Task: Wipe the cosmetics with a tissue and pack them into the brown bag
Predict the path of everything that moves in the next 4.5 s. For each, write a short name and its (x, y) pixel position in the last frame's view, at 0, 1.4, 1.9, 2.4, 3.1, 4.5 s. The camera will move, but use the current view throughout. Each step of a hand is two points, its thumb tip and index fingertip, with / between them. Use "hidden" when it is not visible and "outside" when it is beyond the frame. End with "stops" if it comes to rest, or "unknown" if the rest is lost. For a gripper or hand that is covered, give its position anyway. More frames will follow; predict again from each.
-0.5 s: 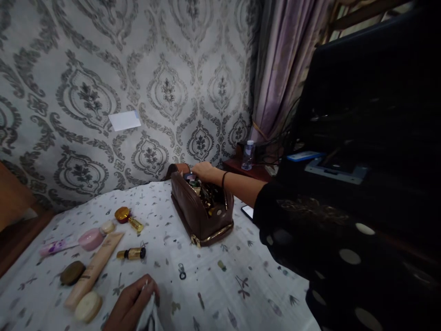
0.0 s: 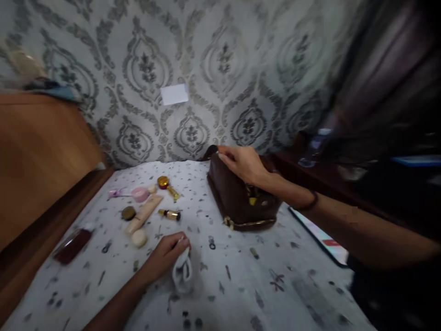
white tissue: (183, 272) hidden hidden hidden (144, 251) (168, 226)
pink and white tube: (121, 192) hidden hidden hidden (170, 246) (170, 246)
olive-gold jar with black lid: (128, 213) (128, 213) (128, 213) (128, 213) (128, 213) (173, 214)
left hand: (189, 238)/(183, 255) (126, 189)/(123, 187) unknown
right hand: (221, 157)/(224, 161) (177, 222)/(173, 217) (176, 222)/(174, 216) (177, 222)/(174, 215) (178, 219)/(174, 214) (178, 211)/(168, 223)

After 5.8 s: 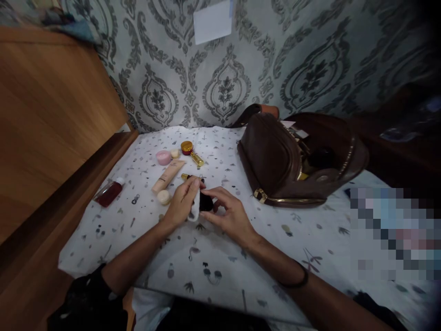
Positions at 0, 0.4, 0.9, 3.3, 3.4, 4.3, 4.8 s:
white tissue: (195, 206) (192, 208) (189, 202) (194, 217) (199, 217) (236, 219) (299, 222)
olive-gold jar with black lid: (205, 202) (203, 204) (200, 205) (208, 205) (222, 203) (239, 206) (398, 173)
left hand: (200, 179)/(204, 191) (199, 181)/(202, 188) (195, 176)/(196, 186) (212, 195)/(208, 196) unknown
right hand: (201, 210)/(199, 193) (198, 211)/(202, 186) (195, 216)/(195, 197) (205, 216)/(209, 193) (218, 218)/(222, 192) (263, 217)/(247, 200) outside/(378, 164)

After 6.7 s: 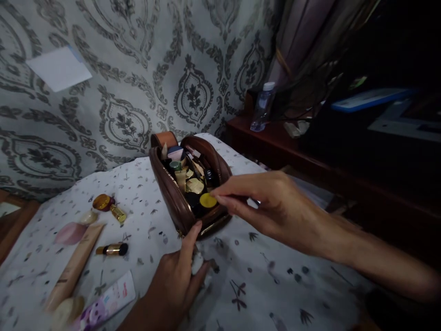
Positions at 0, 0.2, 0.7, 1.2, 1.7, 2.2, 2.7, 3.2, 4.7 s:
white tissue: (198, 268) (185, 282) (155, 311) outside outside outside (72, 313) (103, 297) (113, 303)
cream round jar: (67, 313) (67, 313) (67, 313) (67, 313) (67, 308) (78, 309) (94, 311) (113, 301) (125, 288)
left hand: (204, 259)/(199, 220) (189, 270)/(196, 247) (154, 324)/(166, 308) outside/(88, 324) outside outside/(40, 320) (59, 298)/(82, 265) (89, 289)/(118, 259) (123, 299)/(121, 272)
right hand: (217, 196)/(215, 210) (208, 257)/(201, 264) (153, 301)/(150, 307) (112, 270)/(108, 267) outside/(75, 308) (57, 330)/(43, 319) outside/(86, 305) (109, 293)/(110, 295) (114, 295)/(123, 275)

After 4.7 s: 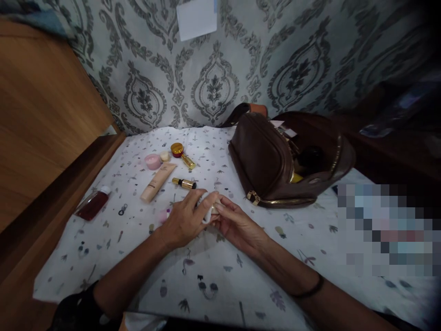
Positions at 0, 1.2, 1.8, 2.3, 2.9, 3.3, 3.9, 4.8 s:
white tissue: (207, 211) (197, 208) (199, 215) (201, 219) (207, 211) (204, 209) (200, 205) (211, 224)
left hand: (214, 213)/(219, 193) (216, 209)/(204, 209) (211, 207)/(200, 218) (196, 194)/(202, 197) (215, 219)/(221, 194) (218, 217)/(218, 200) (209, 206)/(208, 192) (210, 220)/(225, 218)
right hand: (215, 205)/(211, 199) (208, 223)/(210, 204) (205, 224)/(209, 203) (208, 221)/(205, 195) (214, 208)/(210, 204) (216, 208)/(211, 205) (216, 205)/(213, 198) (212, 215)/(213, 202)

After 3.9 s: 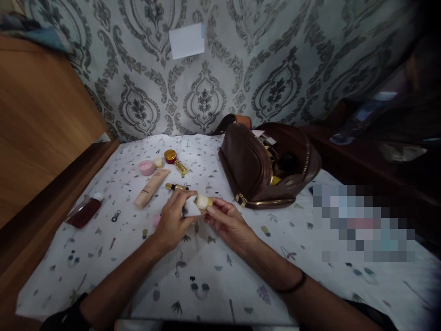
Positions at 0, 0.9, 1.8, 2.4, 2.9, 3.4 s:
white tissue: (192, 207) (202, 224) (189, 212) (233, 212) (271, 211) (271, 222)
cream round jar: (203, 202) (208, 205) (202, 212) (205, 215) (319, 157) (295, 161)
left hand: (200, 208)/(199, 194) (201, 220)/(214, 218) (197, 198)/(194, 202) unknown
right hand: (206, 206)/(204, 200) (203, 216)/(204, 204) (198, 225)/(200, 205) (201, 225)/(204, 210) (310, 170)/(320, 148) (295, 164)/(294, 161)

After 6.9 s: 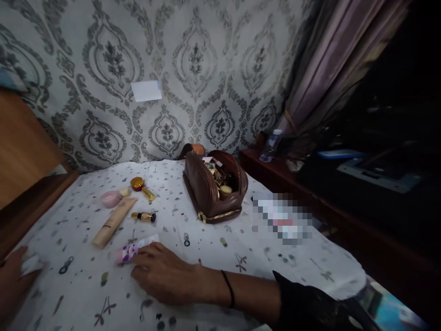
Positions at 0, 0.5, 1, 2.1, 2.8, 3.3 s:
white tissue: hidden (100, 246) (150, 216) (153, 231) (146, 243) (153, 240)
dark red bottle with white cap: hidden (114, 256) (172, 225) (161, 232) (154, 234) (155, 230)
right hand: (140, 283)/(141, 281) (137, 282)/(135, 237) (159, 253)/(161, 218) (162, 248)/(167, 245) (159, 250)/(159, 244) (160, 242)/(167, 231)

